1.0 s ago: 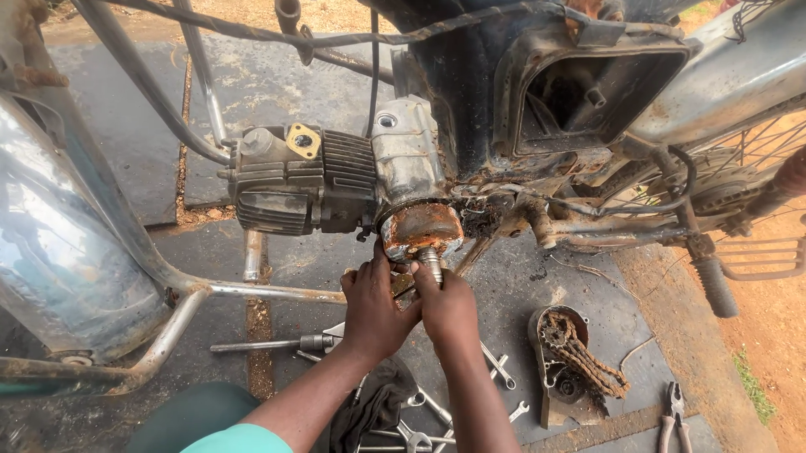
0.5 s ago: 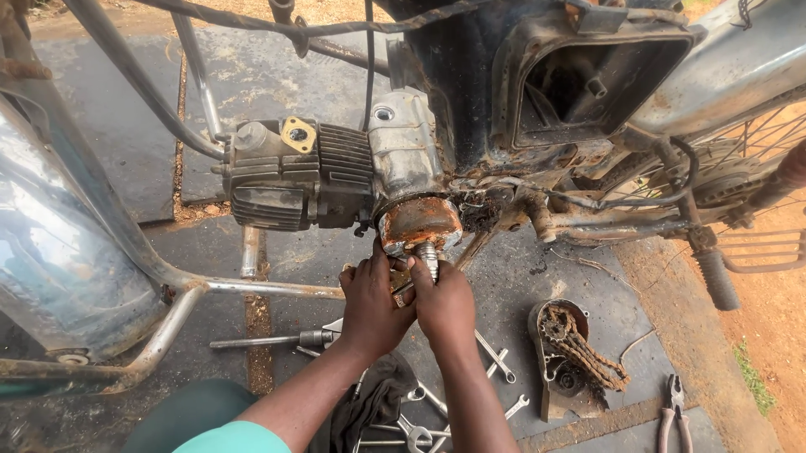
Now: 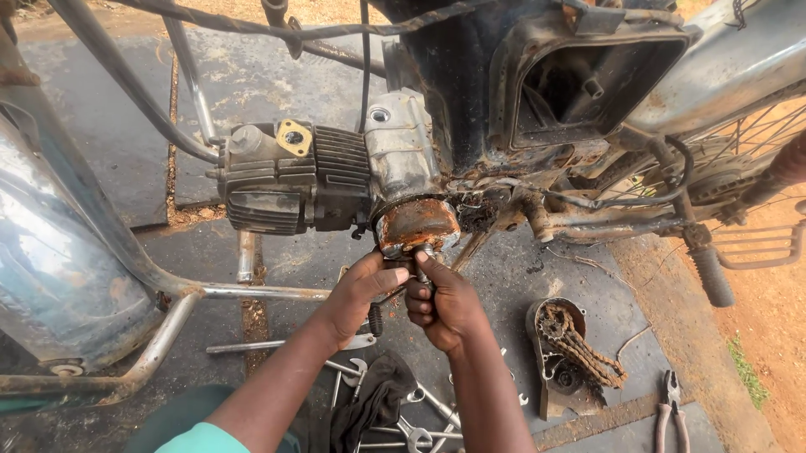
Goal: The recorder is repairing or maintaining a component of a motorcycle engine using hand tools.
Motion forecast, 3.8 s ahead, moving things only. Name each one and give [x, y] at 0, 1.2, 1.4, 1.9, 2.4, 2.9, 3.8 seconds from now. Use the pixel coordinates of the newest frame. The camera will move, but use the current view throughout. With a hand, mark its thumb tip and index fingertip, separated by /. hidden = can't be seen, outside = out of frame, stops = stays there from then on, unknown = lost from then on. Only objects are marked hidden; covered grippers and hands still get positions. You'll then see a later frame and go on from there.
left hand: [400, 274]/[412, 261] [441, 295]/[398, 260] [436, 297]/[402, 267] [428, 296]/[394, 262] [423, 292]/[397, 261] [423, 294]/[395, 261] [416, 297]/[386, 250]
right hand: [425, 253]/[415, 270] [438, 249]/[421, 259] [432, 253]/[419, 265] [419, 258]/[411, 271] [413, 263]/[420, 273] [412, 263]/[414, 270] [406, 264]/[415, 273]

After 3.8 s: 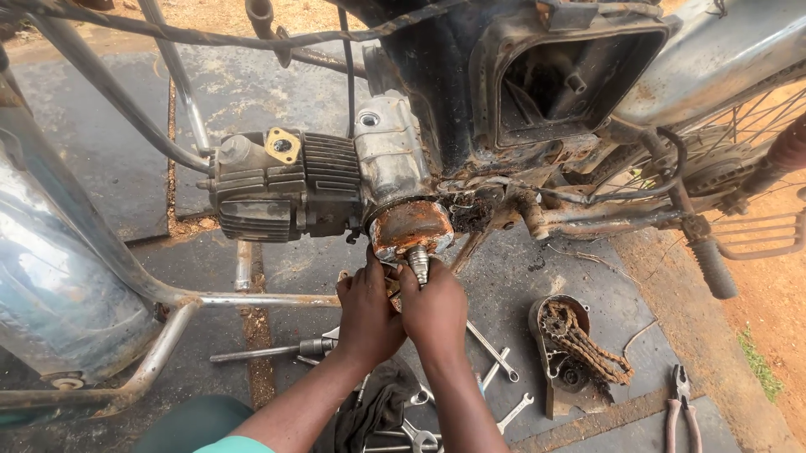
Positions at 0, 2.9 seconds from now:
black cloth rag: [370, 406] outside
left hand: [414, 297]/[382, 250] outside

